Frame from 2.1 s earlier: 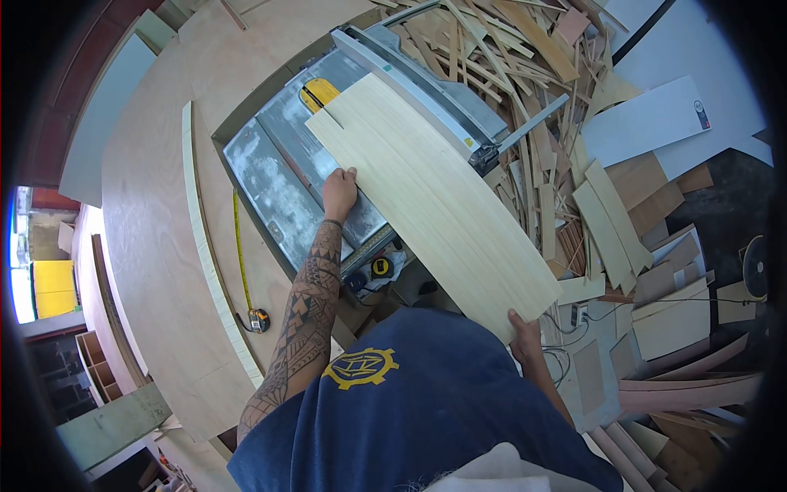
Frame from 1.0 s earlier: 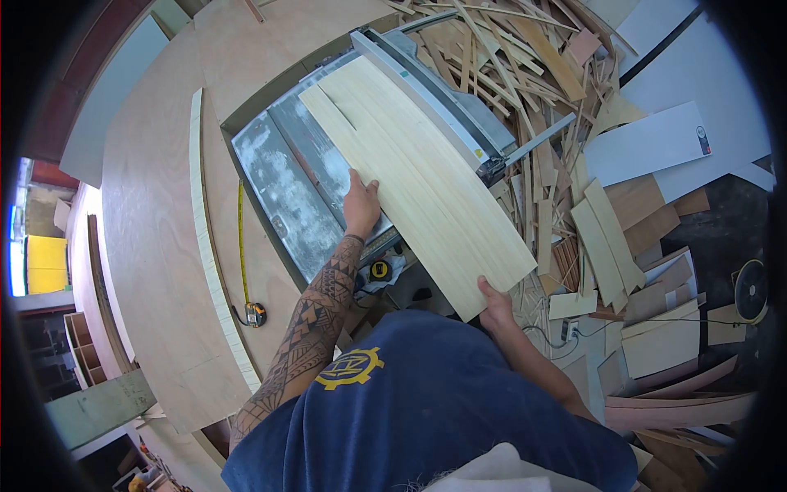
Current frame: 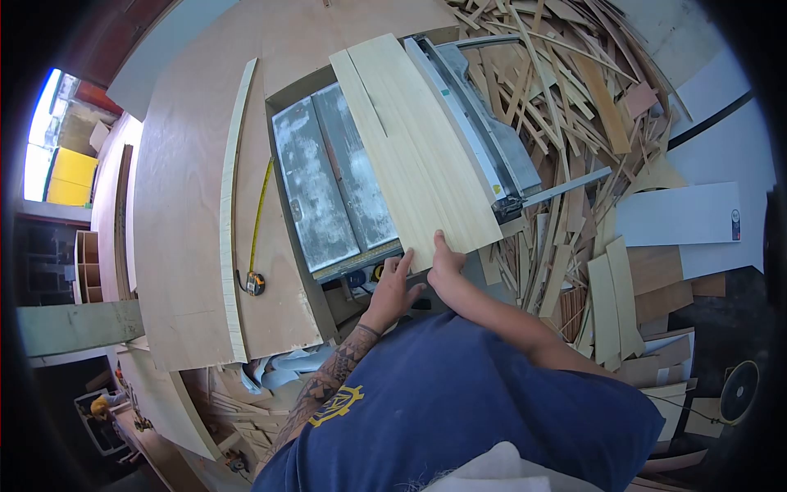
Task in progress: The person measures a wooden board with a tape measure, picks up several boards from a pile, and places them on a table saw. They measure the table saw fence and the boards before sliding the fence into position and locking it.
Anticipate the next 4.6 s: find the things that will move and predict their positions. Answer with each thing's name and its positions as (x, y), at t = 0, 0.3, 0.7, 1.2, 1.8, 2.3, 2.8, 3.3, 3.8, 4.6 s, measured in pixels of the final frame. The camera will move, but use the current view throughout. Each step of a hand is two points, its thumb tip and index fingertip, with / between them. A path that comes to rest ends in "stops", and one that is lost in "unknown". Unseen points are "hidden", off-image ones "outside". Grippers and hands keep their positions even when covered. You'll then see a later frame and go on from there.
wide pale plywood board: (416, 150) (413, 140) (413, 135) (398, 119) (389, 91) (384, 76) (373, 53) (357, 45) outside (246, 278)
yellow and black tape measure: (255, 284) (255, 284) (255, 284) (255, 284) (255, 284) (255, 284) (255, 284) (255, 284) (255, 284) (272, 371)
left hand: (423, 286)/(410, 248) (409, 249)/(403, 230) (415, 256)/(400, 219) (403, 229)/(387, 195) (385, 176)/(367, 151) (352, 168)/(331, 151) (345, 166)/(322, 151) (338, 167)/(314, 156) (259, 232)/(237, 233) (254, 364)/(259, 358)
right hand: (437, 228)/(451, 241) (433, 217)/(449, 238) (437, 230)/(440, 242) (441, 179)/(441, 170) (424, 128)/(419, 120) (413, 105)/(406, 98) (421, 115)/(403, 87) (412, 90)/(384, 72) outside (294, 311)/(295, 320)

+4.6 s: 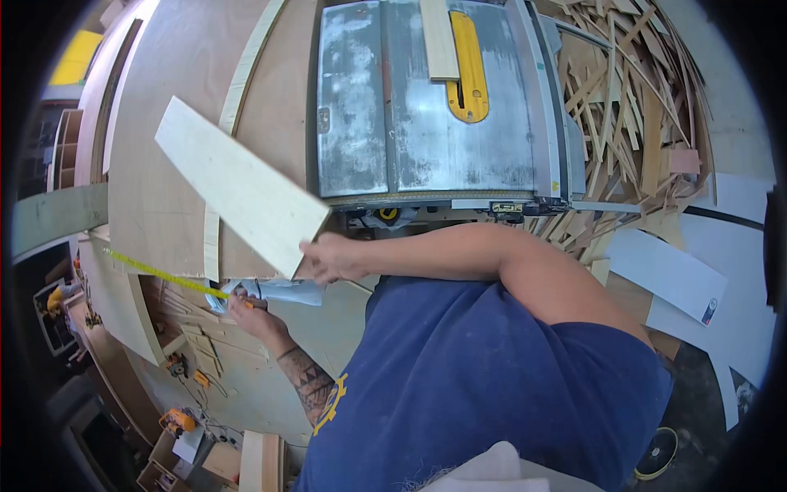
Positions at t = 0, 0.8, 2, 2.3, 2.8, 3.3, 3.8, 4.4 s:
yellow and black tape measure: (250, 303) (313, 210) (282, 156) stops
metal table saw fence: (541, 98) (541, 98) (541, 98) (535, 100) (533, 91) (538, 84) (496, 76) (583, 88)
left hand: (233, 294)/(238, 286) (306, 178)/(316, 178) (491, 194)/(486, 171) (567, 160)/(543, 136) (559, 152)/(540, 131) (559, 152)/(533, 126) (511, 106)/(501, 102) (586, 128)/(586, 126)
right hand: (298, 244)/(293, 252) (396, 194)/(392, 195) (569, 189)/(565, 176) (523, 218)/(516, 219) (514, 214)/(505, 219) (495, 227)/(477, 231) (569, 200)/(563, 181) (628, 203)/(632, 182)

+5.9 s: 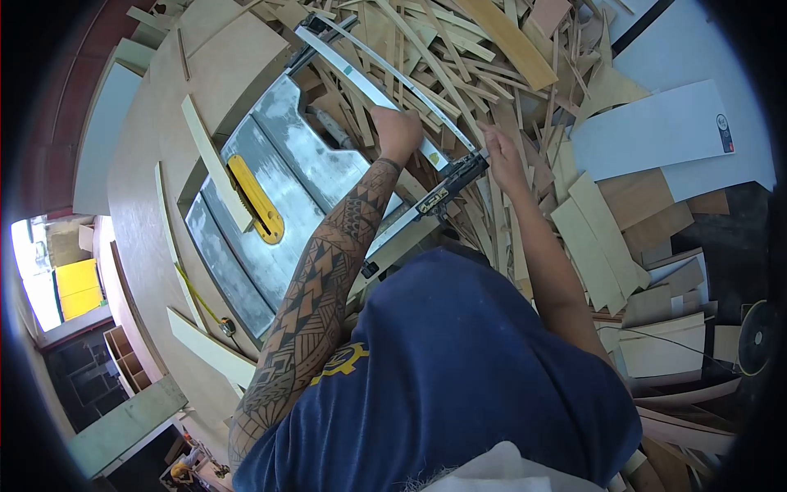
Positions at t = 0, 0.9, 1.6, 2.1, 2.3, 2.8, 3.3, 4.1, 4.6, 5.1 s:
yellow and black tape measure: (228, 327) (228, 327) (228, 327) (228, 327) (226, 323) (217, 324) (260, 315) (271, 307) (243, 320) (231, 294)
metal table saw fence: (387, 92) (390, 94) (383, 88) (374, 91) (374, 91) (396, 77) (412, 70) (388, 71) (422, 63) (422, 63)
left hand: (410, 107)/(384, 107) (432, 127)/(405, 116) (442, 201)/(426, 188) (239, 287)/(232, 290) (232, 313)/(216, 327) (210, 318)/(211, 314) (254, 307)/(260, 302) (272, 305)/(271, 298) (242, 320)/(247, 314) (235, 291)/(237, 293)
right hand: (481, 132)/(475, 122) (462, 132)/(458, 123) (476, 129)/(476, 124) (414, 248)/(415, 246) (381, 257)/(380, 252) (390, 254)/(374, 262) (388, 252)/(388, 248) (351, 279)/(362, 290) (349, 185)/(351, 192) (359, 264)/(369, 263)

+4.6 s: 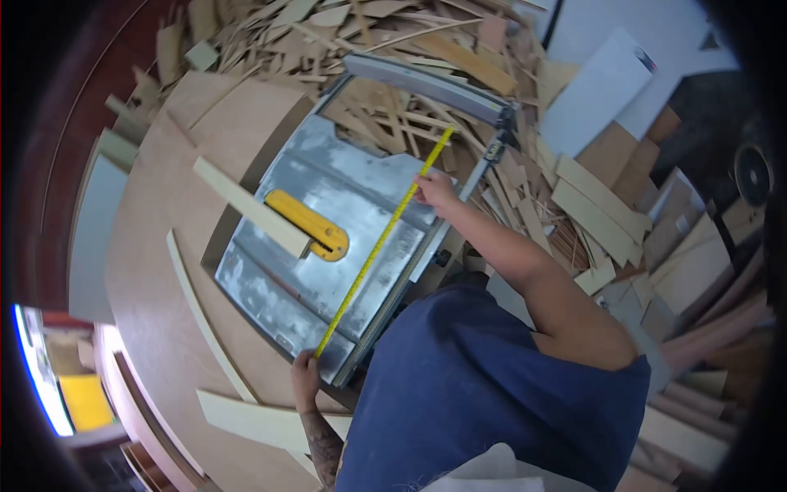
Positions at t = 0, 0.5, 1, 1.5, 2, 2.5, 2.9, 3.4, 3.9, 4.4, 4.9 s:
yellow and black tape measure: (311, 359) (292, 335) (274, 329) (275, 321) (272, 313) (274, 311) (274, 309) (275, 308) (280, 304) stops
left hand: (312, 356)/(315, 350) (295, 328)/(297, 333) (277, 321)/(278, 324) (278, 311)/(280, 315) (272, 305)/(272, 306) (276, 303)/(275, 304) (276, 302)/(275, 302) (277, 300)/(277, 301) (281, 296)/(282, 297) stops
right hand: (412, 172)/(413, 181) (439, 241)/(444, 244) (428, 262)/(442, 252) (429, 270)/(434, 267) (440, 263)/(448, 248) (440, 264)/(444, 247) (438, 268)/(440, 257) (435, 262)/(441, 248) (435, 265)/(440, 264) (432, 263)/(439, 255) (433, 267)/(438, 265)

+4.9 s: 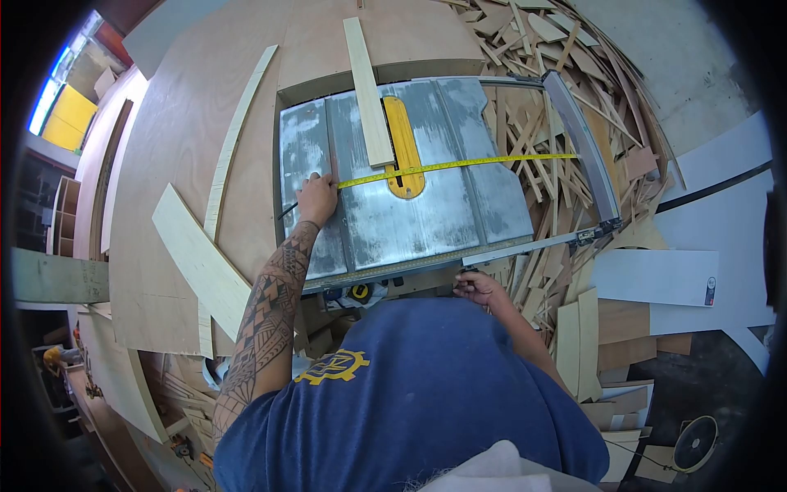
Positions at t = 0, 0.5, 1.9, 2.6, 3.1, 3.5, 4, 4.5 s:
yellow and black tape measure: (327, 186) (340, 185) (319, 231) (318, 243) (333, 205) (331, 188) (333, 180) (335, 181)
left hand: (334, 183)/(330, 182) (344, 181)/(341, 180) (322, 226)/(319, 227) (316, 239)/(311, 240) (326, 204)/(322, 205) (329, 189)/(325, 187) (335, 180)/(331, 179) (338, 179)/(333, 178)
right hand: (457, 273)/(461, 275) (459, 273)/(468, 268) (605, 194)/(618, 197) (605, 200)/(618, 191) (571, 230)/(581, 225) (481, 267)/(477, 269) (478, 267)/(466, 269) (480, 265)/(463, 274)

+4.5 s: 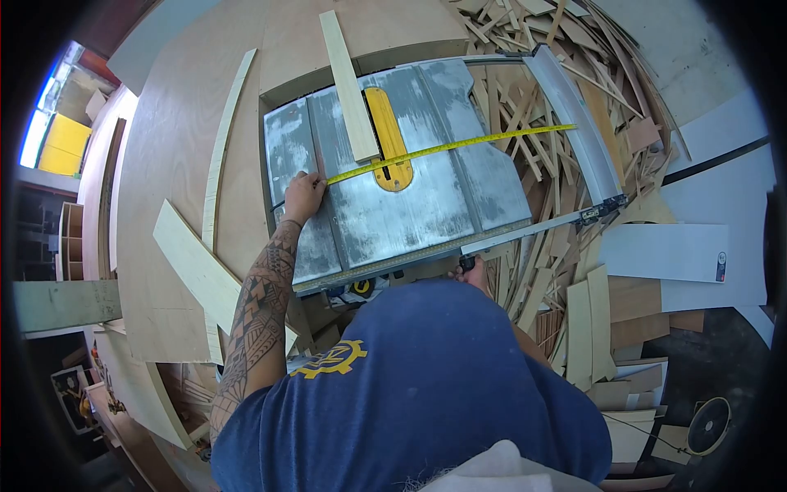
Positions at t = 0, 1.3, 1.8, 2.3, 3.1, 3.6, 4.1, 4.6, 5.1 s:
yellow and black tape measure: (316, 183) (319, 182) (319, 187) (313, 216) (387, 226) stops
metal table saw fence: (579, 121) (581, 124) (582, 129) (583, 128) (587, 133) (602, 124) (589, 127) (587, 113) (594, 116)
left hand: (324, 179)/(320, 178) (325, 178)/(320, 179) (328, 186)/(324, 184) (320, 214)/(315, 215) (592, 172)/(582, 163) (630, 163)/(619, 166) (603, 146)/(594, 138) (587, 124)/(589, 126) (595, 132)/(598, 135)
right hand: (479, 252)/(461, 262) (454, 261)/(457, 263) (459, 264)/(466, 266) (578, 239)/(589, 235) (584, 224)/(591, 231) (615, 220)/(604, 220) (629, 196)/(624, 192) (637, 186)/(645, 181) (637, 187)/(643, 185)

